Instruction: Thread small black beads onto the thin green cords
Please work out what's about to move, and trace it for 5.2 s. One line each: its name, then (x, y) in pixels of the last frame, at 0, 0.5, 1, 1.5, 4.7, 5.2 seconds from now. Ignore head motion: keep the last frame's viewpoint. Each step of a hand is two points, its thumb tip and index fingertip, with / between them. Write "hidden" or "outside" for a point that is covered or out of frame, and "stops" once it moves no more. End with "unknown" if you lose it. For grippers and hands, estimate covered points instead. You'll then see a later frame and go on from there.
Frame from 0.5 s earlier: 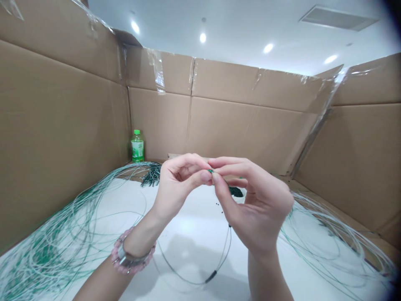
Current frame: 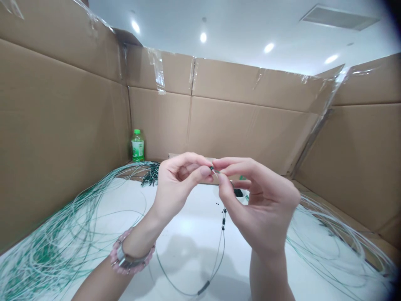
thin green and white cord pair with beads: (204, 288) (201, 294) (205, 286) (211, 269) (246, 266) (229, 289)
left hand: (211, 167)/(213, 166) (214, 171)/(217, 169) (211, 170)/(213, 168) (211, 172)/(214, 171) (231, 165)/(228, 170) (223, 165)/(226, 170)
right hand: (220, 182)/(218, 181) (219, 181)/(217, 183) (220, 178)/(216, 180) (221, 175)/(215, 178) (247, 171)/(246, 175) (228, 181)/(230, 183)

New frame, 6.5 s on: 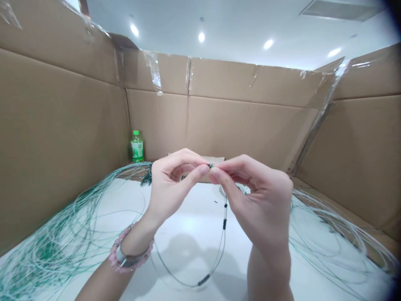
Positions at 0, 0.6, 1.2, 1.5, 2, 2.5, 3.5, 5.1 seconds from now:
thin green and white cord pair with beads: (204, 280) (202, 268) (202, 266) (200, 266) (199, 265) (198, 270) (204, 262) (237, 256)
left hand: (208, 169)/(213, 168) (208, 165)/(212, 165) (206, 164)/(210, 165) (206, 165)/(211, 166) (206, 164)/(207, 164) (207, 165)/(207, 167) (208, 162)/(208, 164) (220, 167)/(215, 171)
right hand: (214, 173)/(214, 176) (214, 169)/(211, 173) (220, 171)/(211, 175) (217, 172)/(210, 175) (214, 168)/(212, 169) (211, 170)/(208, 170) (212, 165)/(208, 169) (243, 164)/(245, 169)

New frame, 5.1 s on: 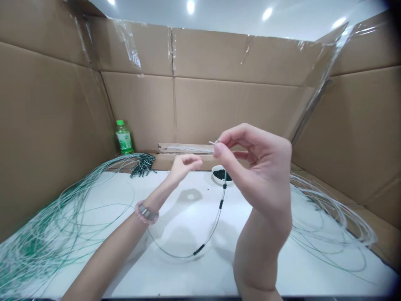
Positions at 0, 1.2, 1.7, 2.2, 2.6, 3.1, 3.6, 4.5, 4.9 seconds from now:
thin green and white cord pair with beads: (199, 250) (135, 287) (149, 282) (136, 286) (136, 285) stops
left hand: (202, 153)/(199, 158) (166, 163)/(161, 156) (168, 169)/(175, 168) (163, 166)/(159, 160) (166, 172)/(158, 162) (167, 172)/(161, 163) (169, 171)/(165, 165) (166, 164)/(165, 160) (164, 158)/(163, 154)
right hand: (217, 147)/(217, 153) (172, 172)/(163, 171) (183, 170)/(174, 177) (177, 175)/(163, 179) (175, 175)/(161, 177) (177, 174)/(161, 180) (179, 174)/(164, 179) (170, 168)/(165, 170) (164, 164)/(160, 166)

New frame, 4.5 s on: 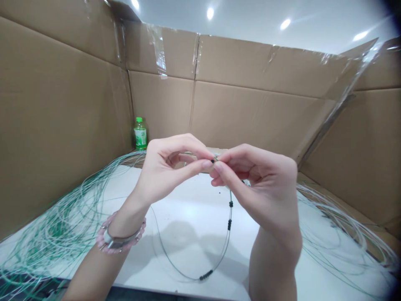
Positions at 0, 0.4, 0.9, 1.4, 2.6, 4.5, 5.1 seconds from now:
thin green and white cord pair with beads: (206, 274) (203, 273) (202, 269) (201, 270) (202, 268) (233, 239) (240, 243)
left hand: (211, 165)/(217, 161) (209, 158)/(210, 155) (209, 156)/(209, 157) (210, 157)/(210, 158) (209, 158)/(215, 157) unknown
right hand: (216, 169)/(215, 171) (211, 165)/(212, 166) (221, 163)/(219, 163) (224, 165)/(218, 169) (219, 162)/(214, 163) (238, 156)/(237, 159) (245, 152)/(245, 155)

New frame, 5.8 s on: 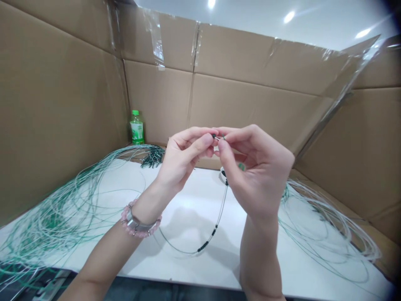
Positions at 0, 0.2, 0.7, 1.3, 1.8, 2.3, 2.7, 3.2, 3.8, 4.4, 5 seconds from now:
thin green and white cord pair with beads: (203, 246) (203, 248) (204, 248) (205, 242) (200, 246) (205, 238) (196, 239) (194, 242) (196, 239) stops
left hand: (218, 137)/(217, 135) (220, 139)/(218, 136) (220, 139)/(219, 137) (221, 140)/(217, 145) (218, 142)/(219, 141) (211, 137)/(215, 136) (207, 138)/(211, 136) (209, 139)/(211, 138) stops
right hand: (221, 146)/(222, 149) (221, 145)/(224, 149) (219, 149)/(224, 153) (222, 147)/(220, 152) (217, 143)/(220, 148) (221, 138)/(218, 138) (219, 145)/(216, 146) (220, 145)/(216, 147) (220, 146)/(215, 148) (222, 147)/(216, 149) (222, 149)/(219, 149)

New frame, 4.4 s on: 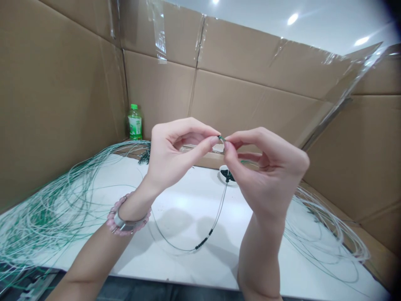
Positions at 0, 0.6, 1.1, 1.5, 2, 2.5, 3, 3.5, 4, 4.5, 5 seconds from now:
thin green and white cord pair with beads: (201, 243) (201, 244) (200, 244) (201, 242) (200, 241) (205, 237) (183, 230) (186, 241) (172, 245) (177, 240) (180, 239)
left hand: (219, 140)/(222, 138) (218, 139)/(222, 138) (220, 142)/(225, 140) (218, 139)/(223, 140) (212, 137)/(214, 141) (210, 194)/(217, 188) (162, 225)/(153, 235) (153, 237)/(145, 247) (140, 242)/(126, 253) (134, 240)/(119, 252) (131, 240)/(117, 250)
right hand: (229, 147)/(225, 148) (230, 148)/(227, 149) (229, 147)/(224, 148) (226, 143)/(223, 140) (214, 157)/(213, 153) (257, 124)/(252, 132) (267, 212)/(265, 214) (153, 250)/(153, 244) (178, 242)/(180, 246) (201, 238)/(199, 244) (227, 230)/(224, 222)

